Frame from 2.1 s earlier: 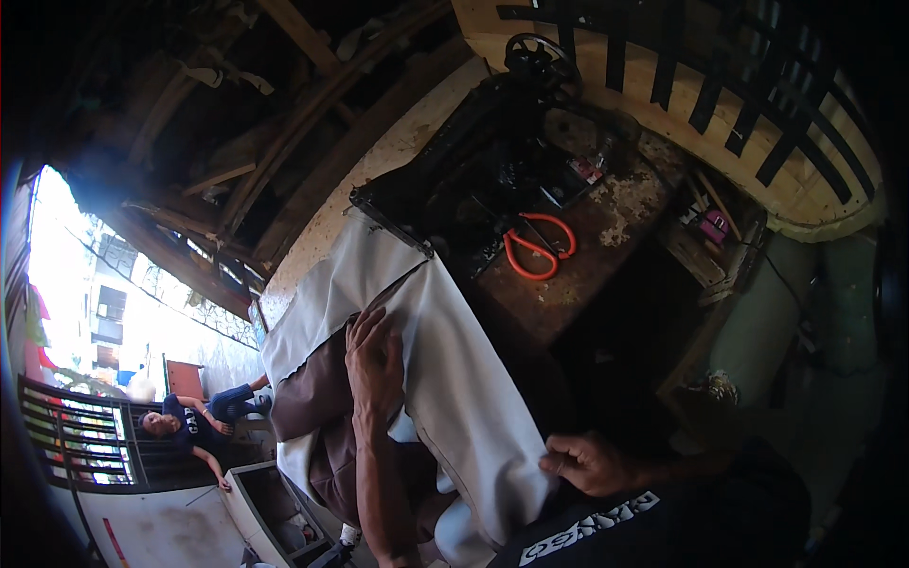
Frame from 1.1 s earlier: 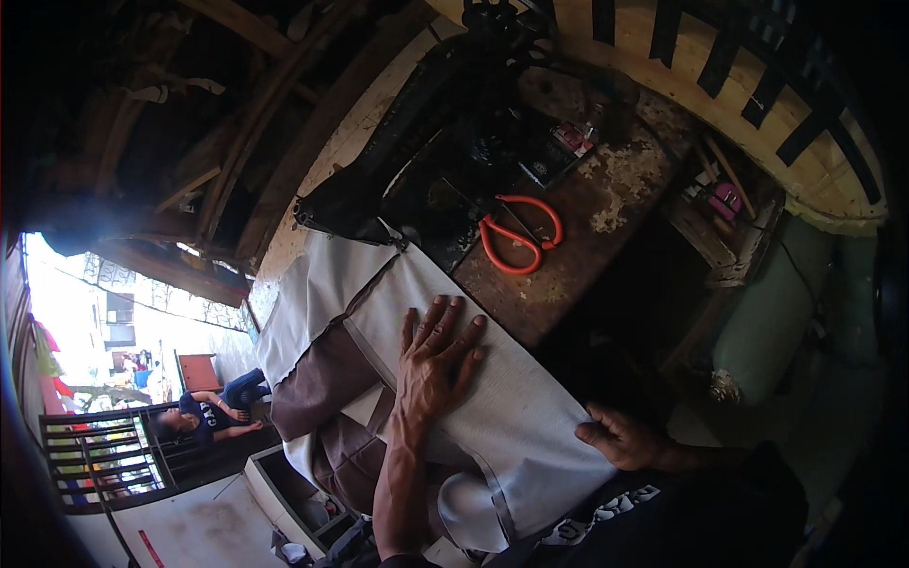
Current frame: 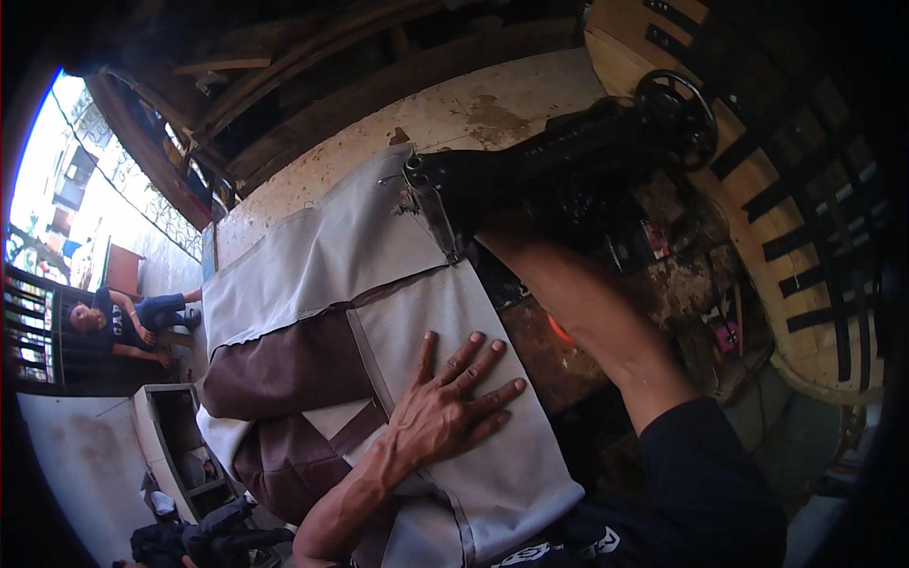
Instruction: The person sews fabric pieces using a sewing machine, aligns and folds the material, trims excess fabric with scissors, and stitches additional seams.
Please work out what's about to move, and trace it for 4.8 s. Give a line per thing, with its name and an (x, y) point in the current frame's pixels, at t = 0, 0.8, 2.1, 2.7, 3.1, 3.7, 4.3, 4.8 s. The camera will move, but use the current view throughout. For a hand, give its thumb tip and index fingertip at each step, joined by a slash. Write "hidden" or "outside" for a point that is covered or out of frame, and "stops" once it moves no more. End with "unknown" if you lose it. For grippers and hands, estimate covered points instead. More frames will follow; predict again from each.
gray and brown fabric seat cover: (372, 355) (358, 310) (344, 274) (337, 293) (366, 338) (337, 368) (255, 462) (375, 424)
left hand: (500, 419)/(519, 389) (485, 398)/(506, 367) (455, 320)/(474, 289) (438, 304)/(463, 282) (389, 389)/(393, 360) (410, 555)/(391, 547) outside/(241, 536) outside
right hand: (409, 197)/(416, 183) (397, 165)/(412, 155) (384, 123)/(395, 112) (404, 147)/(408, 134) (529, 395)/(534, 392) (402, 529)/(402, 515) outside/(363, 540) (507, 497)/(506, 475)

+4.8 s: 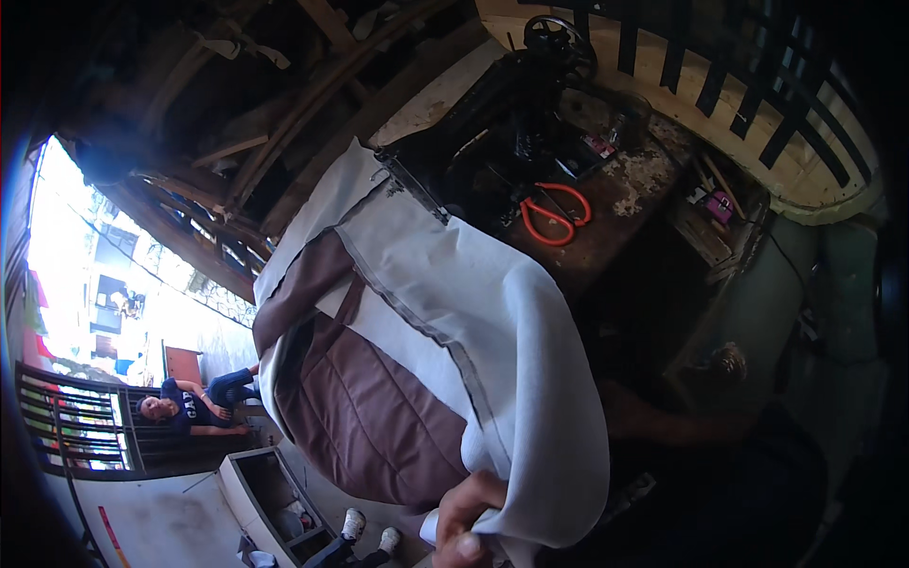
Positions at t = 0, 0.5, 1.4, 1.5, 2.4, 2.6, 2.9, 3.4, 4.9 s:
gray and brown fabric seat cover: (419, 348) (433, 343) (414, 310) (415, 309) (410, 308) (403, 312) (408, 302) (395, 302) (374, 270)
left hand: (435, 545)/(517, 488) (510, 553)/(498, 507) (506, 296)/(502, 267) (505, 296)/(502, 269) (506, 313)/(512, 282) (505, 313)/(509, 283) (507, 308)/(512, 278) (504, 306)/(509, 279) (463, 262)/(469, 245)
right hand: (566, 419)/(564, 404) (542, 345)/(518, 328) (580, 380)/(557, 366) (580, 381)/(557, 367) (584, 392)/(555, 370) (570, 299)/(544, 285) (428, 186)/(429, 179) (414, 205)/(411, 189) (372, 173)/(381, 167)

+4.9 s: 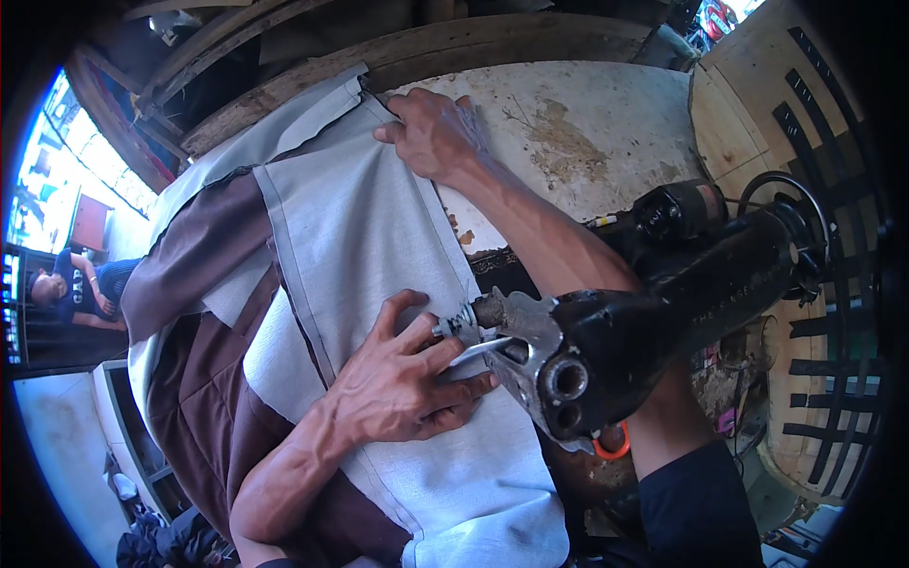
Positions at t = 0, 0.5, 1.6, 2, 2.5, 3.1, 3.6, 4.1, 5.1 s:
gray and brown fabric seat cover: (315, 334) (309, 350) (313, 403) (309, 404) (346, 402) (336, 456) (346, 456) (343, 453) (344, 446)
left hand: (466, 399)/(490, 383) (465, 379)/(491, 368) (215, 510)/(223, 480) (196, 476)/(207, 467) (63, 376)/(67, 372) (199, 380)/(178, 350) (250, 321)/(249, 301) (193, 298)/(203, 292) (246, 303)/(246, 293)
right hand: (375, 129)/(394, 123) (411, 140)/(419, 126) (436, 528)/(436, 514) (442, 542)/(441, 530) (504, 534)/(505, 525) (589, 491)/(595, 481) (485, 479)/(489, 468) (487, 481)/(491, 474) (493, 471)/(497, 465)

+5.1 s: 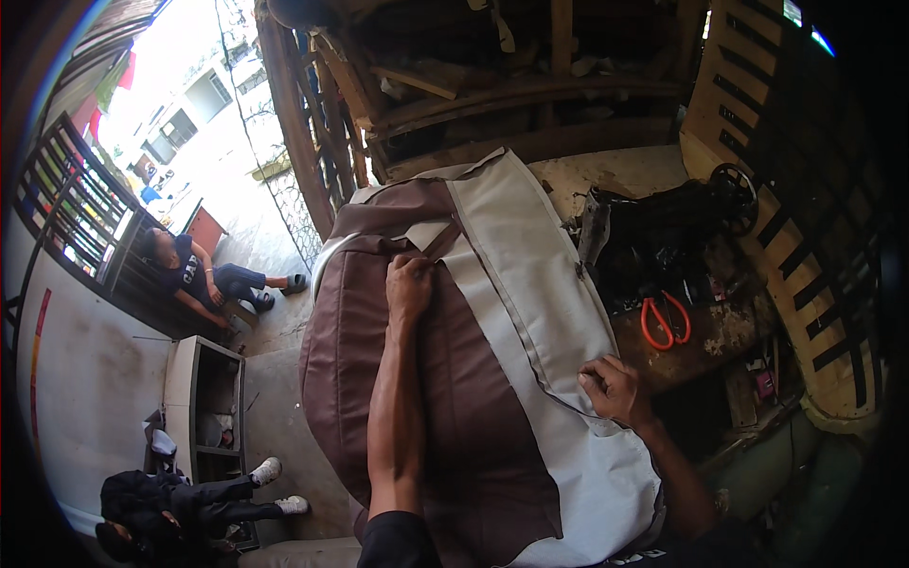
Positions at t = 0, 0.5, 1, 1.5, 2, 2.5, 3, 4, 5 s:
gray and brown fabric seat cover: (476, 362) (480, 363) (474, 364) (478, 363) (475, 361) (514, 367) (488, 366) (484, 362) (507, 356)
left hand: (429, 263)/(428, 260) (420, 269)/(424, 254) (420, 278)/(436, 255) (424, 275)/(433, 263) (424, 278)/(432, 271) (500, 356)/(479, 354) (377, 345)/(374, 359) (386, 348)/(374, 356) (573, 376)/(584, 339)
right hand: (582, 378)/(585, 375) (584, 377)/(586, 374) (584, 377)/(586, 374) (583, 376)/(585, 373) (584, 379)/(586, 374) (614, 438)/(615, 429) (604, 456)/(582, 465) (607, 442)/(590, 460) (588, 471)/(593, 493)

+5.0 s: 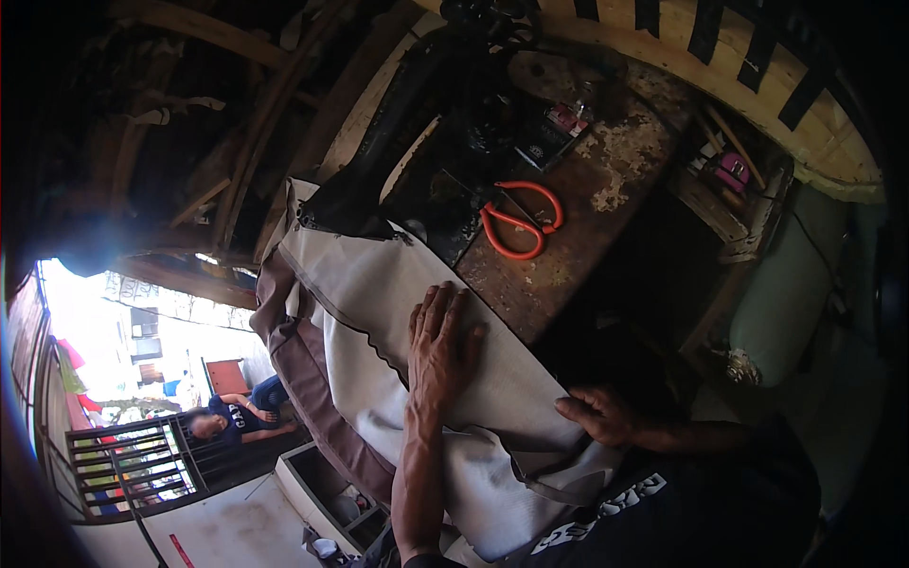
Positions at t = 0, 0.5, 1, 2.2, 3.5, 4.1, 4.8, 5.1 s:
gray and brown fabric seat cover: (395, 369) (400, 365) (398, 367) (382, 337) (348, 285) (342, 274) (354, 345) (380, 349)
left hand: (478, 330)/(461, 292) (494, 349)/(487, 306) (502, 379)/(503, 333) (518, 377)/(522, 332) (454, 315)/(448, 280) (440, 303)/(436, 281) (385, 351)/(373, 322) (474, 498)/(454, 491)
right hand: (555, 408)/(580, 419) (555, 419)/(579, 418) (558, 412)/(581, 415) (374, 215)/(379, 201) (334, 182)/(342, 171) (328, 178)/(336, 166) (439, 221)/(444, 223) (574, 364)/(569, 342)

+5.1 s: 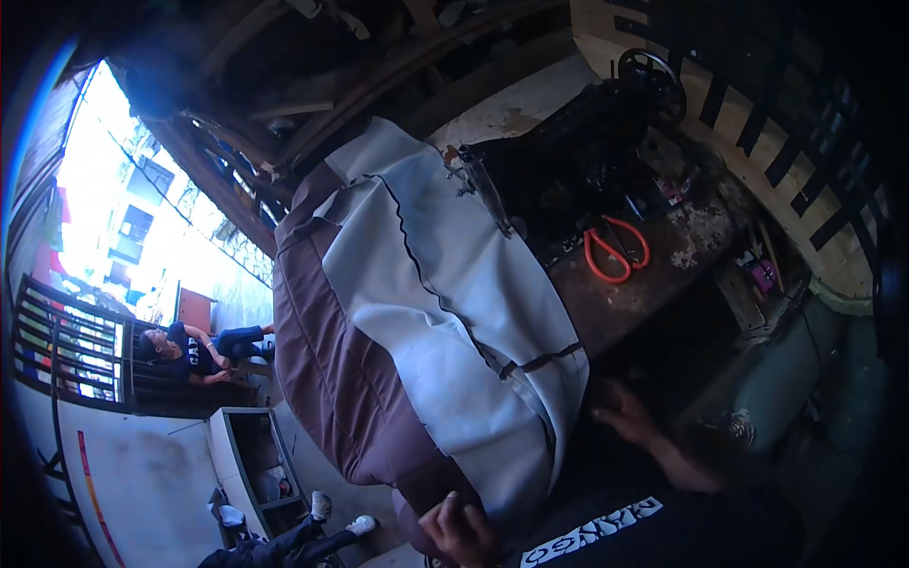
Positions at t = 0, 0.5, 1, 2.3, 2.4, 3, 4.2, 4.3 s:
gray and brown fabric seat cover: (426, 327) (413, 348) (412, 363) (391, 351) (388, 356) (469, 383) (466, 360) (463, 361)
left hand: (469, 506)/(450, 494) (435, 515)/(442, 515) (321, 449)/(321, 457) (422, 523)/(398, 526) (429, 531)/(409, 531) outside/(621, 562) (533, 376)/(553, 335) (533, 381)/(557, 341)
right hand: (596, 401)/(594, 381) (548, 472)/(534, 448) (508, 502)/(484, 475) (444, 467)/(432, 450) (452, 474)/(437, 457) (584, 411)/(567, 396) (591, 438)/(600, 442) (590, 433)/(598, 437)

